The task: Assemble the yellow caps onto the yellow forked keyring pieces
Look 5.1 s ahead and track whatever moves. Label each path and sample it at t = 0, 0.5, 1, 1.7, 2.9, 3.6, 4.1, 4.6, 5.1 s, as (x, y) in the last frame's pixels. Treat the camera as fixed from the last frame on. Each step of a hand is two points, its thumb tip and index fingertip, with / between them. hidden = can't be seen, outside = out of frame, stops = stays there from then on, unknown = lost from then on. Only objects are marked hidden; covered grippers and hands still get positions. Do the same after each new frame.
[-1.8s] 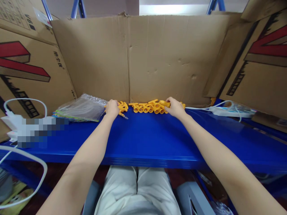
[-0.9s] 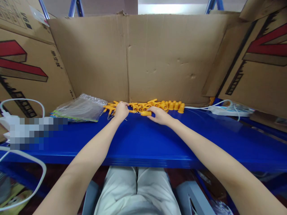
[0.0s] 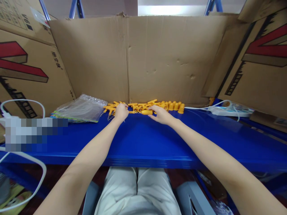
yellow forked piece with metal spiral: (128, 110) (132, 114) (135, 111) stops
left hand: (125, 109)/(128, 107) (130, 109)/(135, 107) (138, 117)/(141, 106) (137, 116)/(137, 114) (139, 117)/(137, 113) (140, 116)/(136, 113) stops
right hand: (149, 115)/(146, 112) (150, 114)/(147, 110) (151, 113)/(149, 110) (150, 116)/(148, 110) (151, 111)/(153, 114) (150, 109)/(152, 113) (149, 114)/(146, 111) stops

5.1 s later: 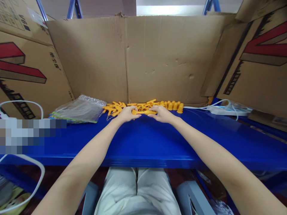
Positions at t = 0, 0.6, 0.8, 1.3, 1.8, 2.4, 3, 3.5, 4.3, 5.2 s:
yellow plastic cap: (150, 112) (150, 114) (151, 113) (152, 113) (152, 113) (153, 113) (160, 104) (148, 104) (148, 104) (146, 106)
yellow forked piece with metal spiral: (135, 112) (136, 112) (136, 111) (137, 111) (138, 108) (139, 108) (149, 102) (146, 99) (146, 98) (147, 102)
left hand: (141, 115)/(136, 113) (141, 115)/(138, 111) (141, 115)/(138, 110) (140, 114)/(138, 108) (140, 112)/(138, 107) (140, 111)/(139, 107) (138, 113)/(139, 109) (138, 115)/(139, 116) stops
right hand: (148, 115)/(146, 112) (148, 113)/(152, 117) (148, 112)/(152, 116) (148, 111)/(149, 112) (149, 110)/(149, 111) (149, 110)/(150, 113) (158, 101)/(158, 101) (149, 103)/(147, 100) (147, 103)/(146, 102) (161, 101)/(158, 101)

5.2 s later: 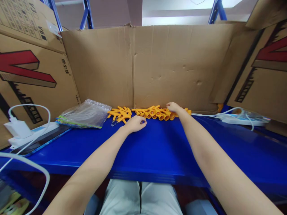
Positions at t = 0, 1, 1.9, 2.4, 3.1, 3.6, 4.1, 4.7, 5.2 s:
yellow plastic cap: hidden (172, 109) (173, 105) (160, 122) (154, 122) stops
yellow forked piece with metal spiral: hidden hidden (121, 114) (123, 116) (134, 110) (139, 110) (139, 110) (139, 120) (140, 119)
left hand: (145, 124)/(146, 124) (145, 124)/(146, 124) (125, 119)/(127, 117) (124, 121)/(126, 119) (135, 115)/(137, 110) (141, 117)/(142, 109) (143, 115)/(142, 108) (145, 118)/(140, 110) (142, 122)/(142, 118)
right hand: (167, 107)/(164, 107) (172, 112)/(169, 110) (172, 107)/(169, 103) (159, 126)/(160, 124) (155, 125)/(153, 121) (152, 124)/(151, 121) (152, 124)/(151, 121) (154, 125)/(152, 121) (154, 124)/(152, 119)

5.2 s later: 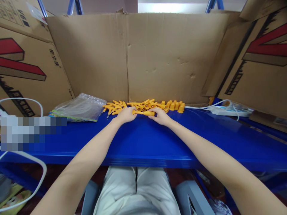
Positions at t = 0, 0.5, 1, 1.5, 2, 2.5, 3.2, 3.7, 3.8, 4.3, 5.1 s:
left hand: (136, 115)/(137, 111) (137, 117)/(137, 113) (135, 116)/(136, 113) (136, 116)/(136, 113) (139, 115)/(135, 112) (139, 115)/(135, 113) (141, 115)/(136, 113) (142, 116)/(137, 114) stops
right hand: (149, 117)/(146, 112) (150, 115)/(145, 111) (151, 116)/(149, 108) (152, 105)/(152, 115) (150, 106)/(151, 113) (149, 112)/(152, 113) (149, 114)/(149, 106) (150, 116)/(151, 113) (150, 116)/(151, 113) (149, 115)/(147, 111) (150, 108)/(154, 117)

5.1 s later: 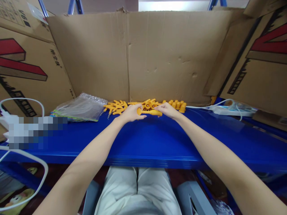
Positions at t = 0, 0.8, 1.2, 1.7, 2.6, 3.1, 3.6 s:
yellow plastic cap: (156, 112) (152, 111) (153, 112) (153, 110) (151, 101) hidden hidden
yellow forked piece with metal spiral: (140, 111) (136, 111) (136, 111) (137, 110) (140, 98) (141, 101) (141, 101)
right hand: (151, 108)/(155, 117) (150, 115)/(149, 110) (149, 116)/(150, 114) (150, 113)/(151, 112) (143, 104)/(139, 101) (143, 102)/(141, 96) (178, 112)/(179, 107)

